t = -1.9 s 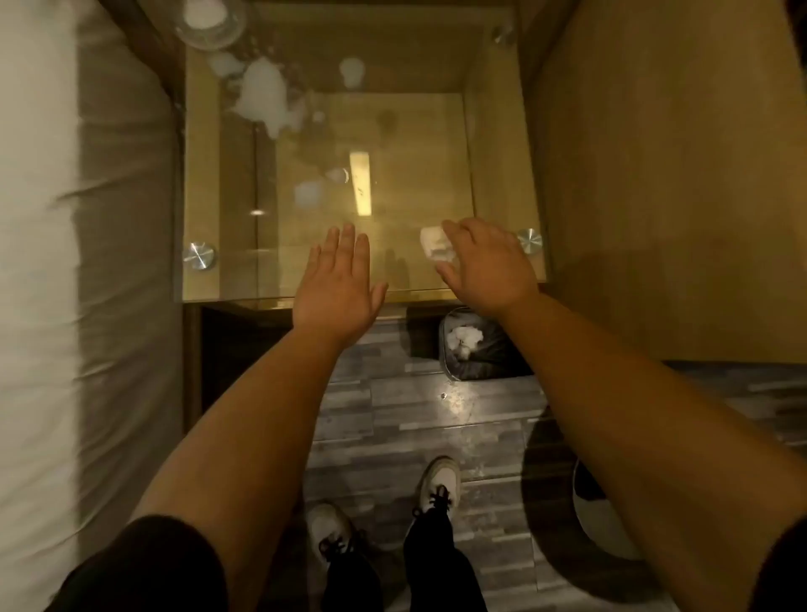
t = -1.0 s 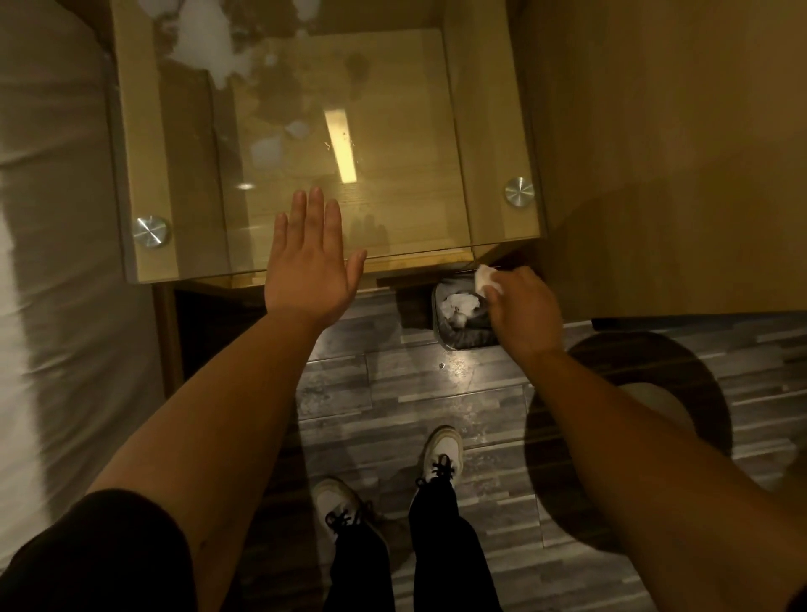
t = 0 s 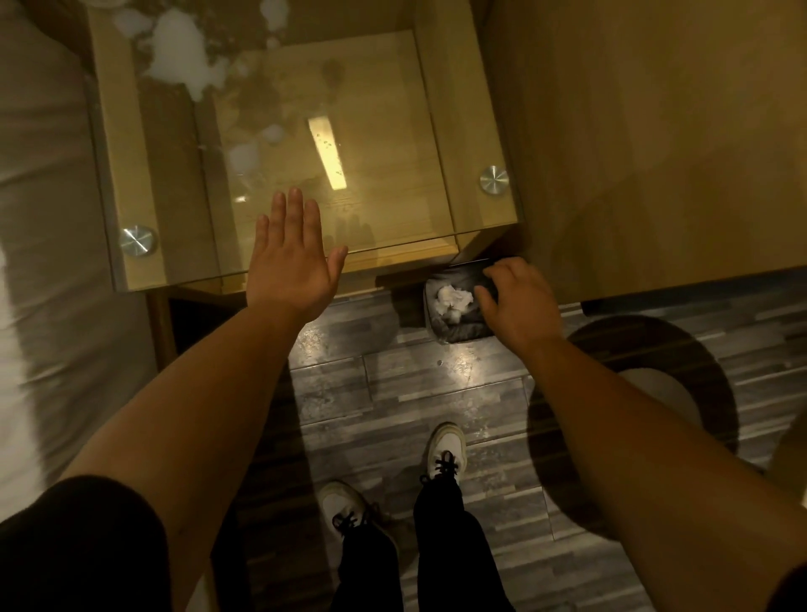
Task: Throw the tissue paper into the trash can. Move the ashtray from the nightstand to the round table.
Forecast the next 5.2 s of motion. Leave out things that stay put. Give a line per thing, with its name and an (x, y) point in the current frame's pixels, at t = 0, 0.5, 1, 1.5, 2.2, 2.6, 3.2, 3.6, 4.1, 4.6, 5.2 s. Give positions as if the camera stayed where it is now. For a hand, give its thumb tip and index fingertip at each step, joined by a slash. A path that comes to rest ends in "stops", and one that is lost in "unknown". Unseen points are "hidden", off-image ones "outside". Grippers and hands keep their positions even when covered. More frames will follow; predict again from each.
left hand: (342, 242)/(307, 201) (347, 228)/(278, 141) (49, 223)/outside outside (85, 6)/outside (116, 3)/outside outside outside outside outside outside
right hand: (479, 288)/(489, 273) (437, 187)/(469, 95) (167, 160)/(177, 21) (101, 58)/outside outside (129, 12)/outside outside outside outside outside outside

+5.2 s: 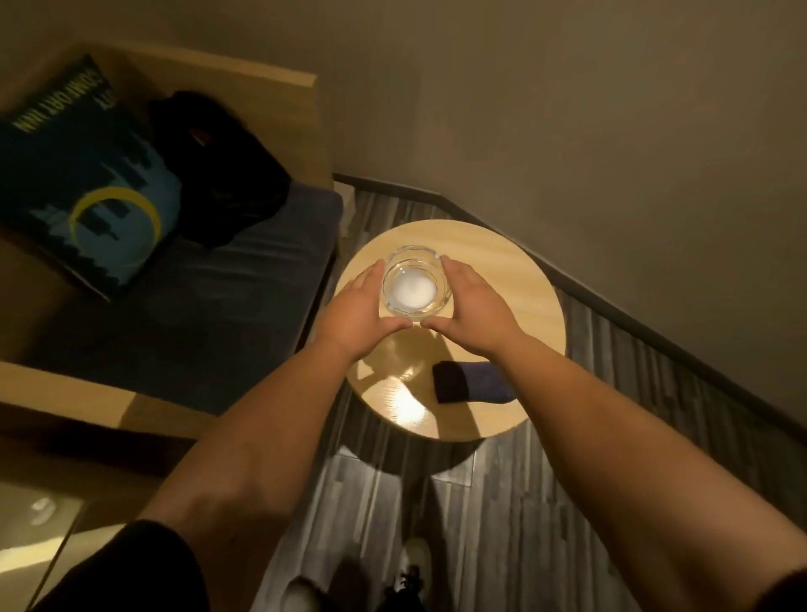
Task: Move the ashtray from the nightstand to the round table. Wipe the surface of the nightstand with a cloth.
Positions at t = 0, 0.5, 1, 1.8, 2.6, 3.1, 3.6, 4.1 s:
clear glass ashtray: (415, 281) (451, 303) (442, 313) (440, 314) stops
dark blue cloth: (474, 382) (474, 382) (474, 382) (474, 382) (474, 382) (475, 402) (446, 451) (148, 580)
left hand: (413, 318)/(385, 255) (447, 330)/(434, 280) (437, 337)/(426, 291) (431, 338)/(420, 290) (509, 400)/(495, 361) (507, 441)/(485, 385) (432, 462)/(434, 415) (146, 591)/(111, 541)
right hand: (418, 320)/(438, 255) (451, 332)/(474, 286) (437, 339)/(463, 299) (445, 342)/(464, 297) (542, 370)/(557, 338) (539, 384)/(552, 351) (486, 381)/(493, 340) (227, 499)/(218, 435)

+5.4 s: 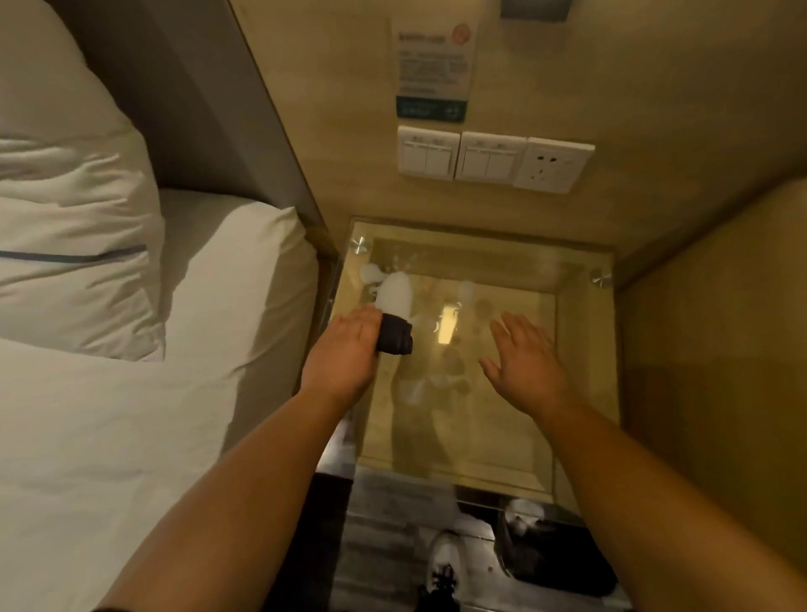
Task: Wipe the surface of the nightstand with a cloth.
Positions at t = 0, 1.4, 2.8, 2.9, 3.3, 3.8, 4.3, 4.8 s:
dark blue cloth: (388, 334) (383, 235) (354, 366) (365, 283) (420, 242) (391, 376) (394, 498) (392, 278)
left hand: (365, 348)/(379, 318) (393, 248)/(394, 218) (340, 347)/(354, 344) (361, 276)/(369, 274) (421, 256)/(425, 228) (396, 400)/(403, 363) (384, 520)/(394, 478) (395, 258)/(402, 261)

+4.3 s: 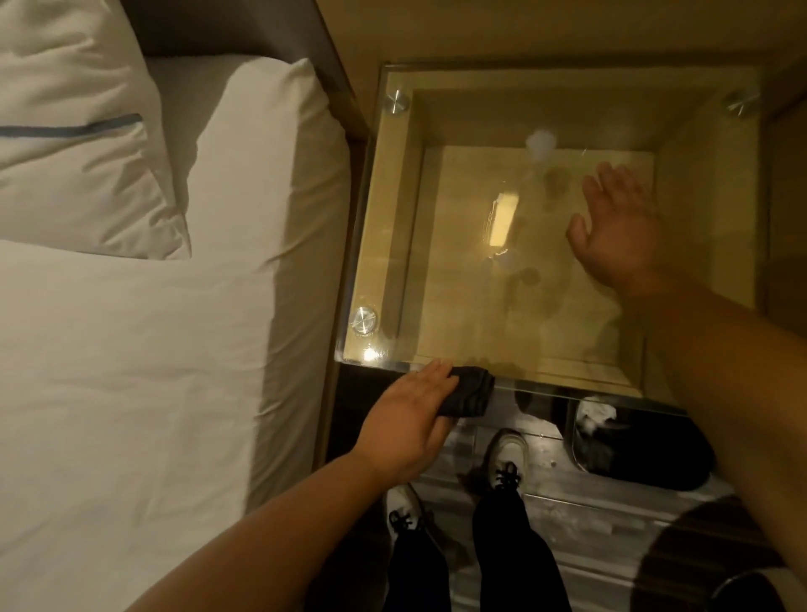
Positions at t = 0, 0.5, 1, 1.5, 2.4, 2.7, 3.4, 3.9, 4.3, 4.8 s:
dark blue cloth: (459, 391) (446, 123) (502, 79) (475, 186) (458, 378) (477, 353) (552, 78) (513, 260) (502, 371) (559, 338)
left hand: (450, 412)/(459, 370) (445, 94)/(454, 100) (514, 103)/(523, 63) (496, 213)/(507, 175) (473, 412)/(487, 374) (473, 322)/(478, 336) (575, 105)/(587, 64) (534, 291)/(547, 253) (527, 400)/(539, 361) (553, 311)/(576, 315)
right hand: (575, 218)/(590, 181) (577, 215)/(590, 187) (577, 219)/(589, 189) (574, 223)/(587, 187) (607, 216)/(625, 183) (616, 223)/(640, 192) (613, 232)/(632, 199) (622, 231)/(631, 202) (630, 227)/(639, 193) (696, 261)/(713, 227)

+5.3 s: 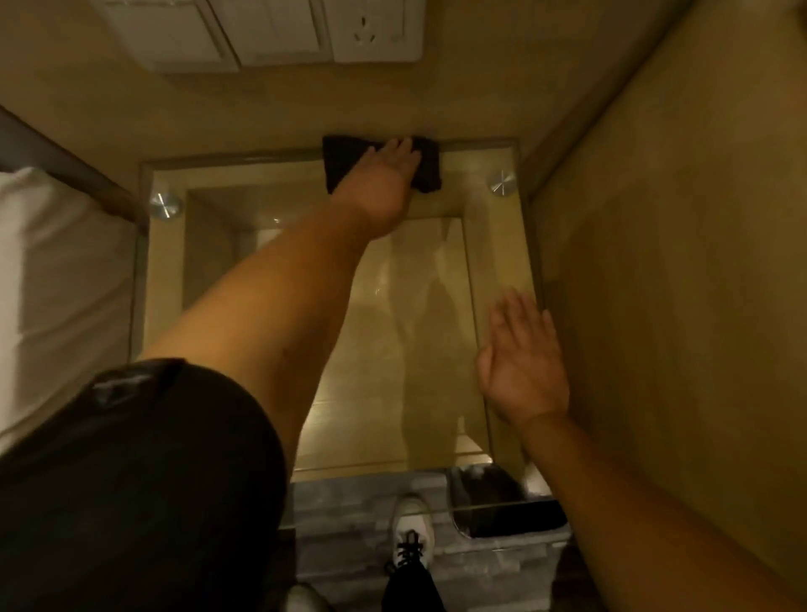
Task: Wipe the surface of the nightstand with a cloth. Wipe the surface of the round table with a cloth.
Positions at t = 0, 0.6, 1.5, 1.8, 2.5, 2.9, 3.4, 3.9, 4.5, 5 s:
dark blue cloth: (382, 164) (387, 309) (383, 485) (378, 497) outside outside outside outside outside outside
left hand: (402, 179)/(409, 145) (414, 345)/(425, 295) (404, 521)/(418, 464) (398, 532)/(415, 476) outside outside outside outside outside outside
right hand: (487, 344)/(498, 300) (486, 346)/(493, 301) (486, 354)/(495, 316) (491, 389)/(499, 349) outside/(526, 563) outside outside outside outside outside

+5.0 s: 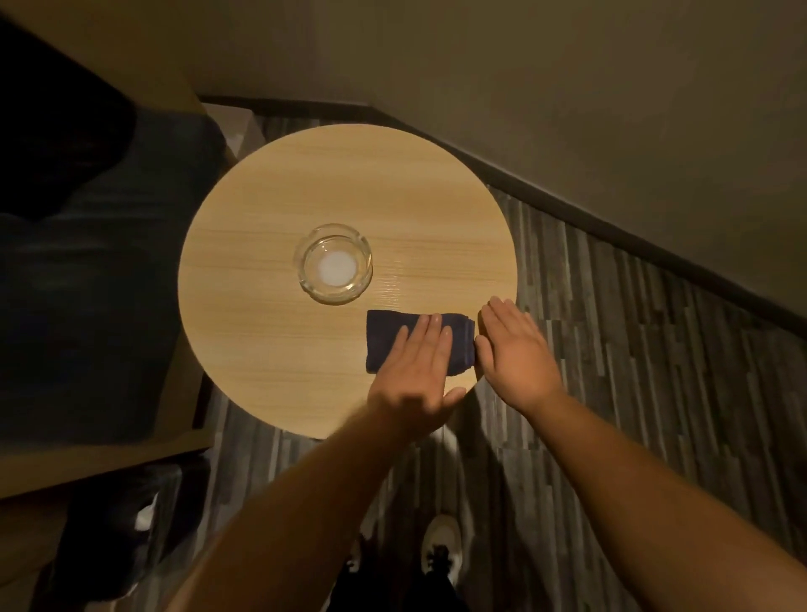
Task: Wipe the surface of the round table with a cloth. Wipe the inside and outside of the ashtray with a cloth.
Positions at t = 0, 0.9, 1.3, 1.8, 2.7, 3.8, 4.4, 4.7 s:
clear glass ashtray: (334, 264) (334, 264) (339, 264) (337, 281) (337, 283) (328, 282) stops
dark blue cloth: (420, 343) (419, 340) (420, 340) (391, 326) (335, 286) (307, 272) (333, 279) (305, 270)
left hand: (463, 387)/(441, 331) (285, 288)/(268, 259) (312, 272)/(305, 228) (317, 304)/(302, 262) stops
right hand: (480, 337)/(485, 305) (386, 377)/(388, 337) (389, 370)/(388, 336) (396, 338)/(393, 311) (337, 287)/(342, 276) (313, 286)/(310, 266) (340, 277)/(338, 270) (311, 275)/(306, 259)

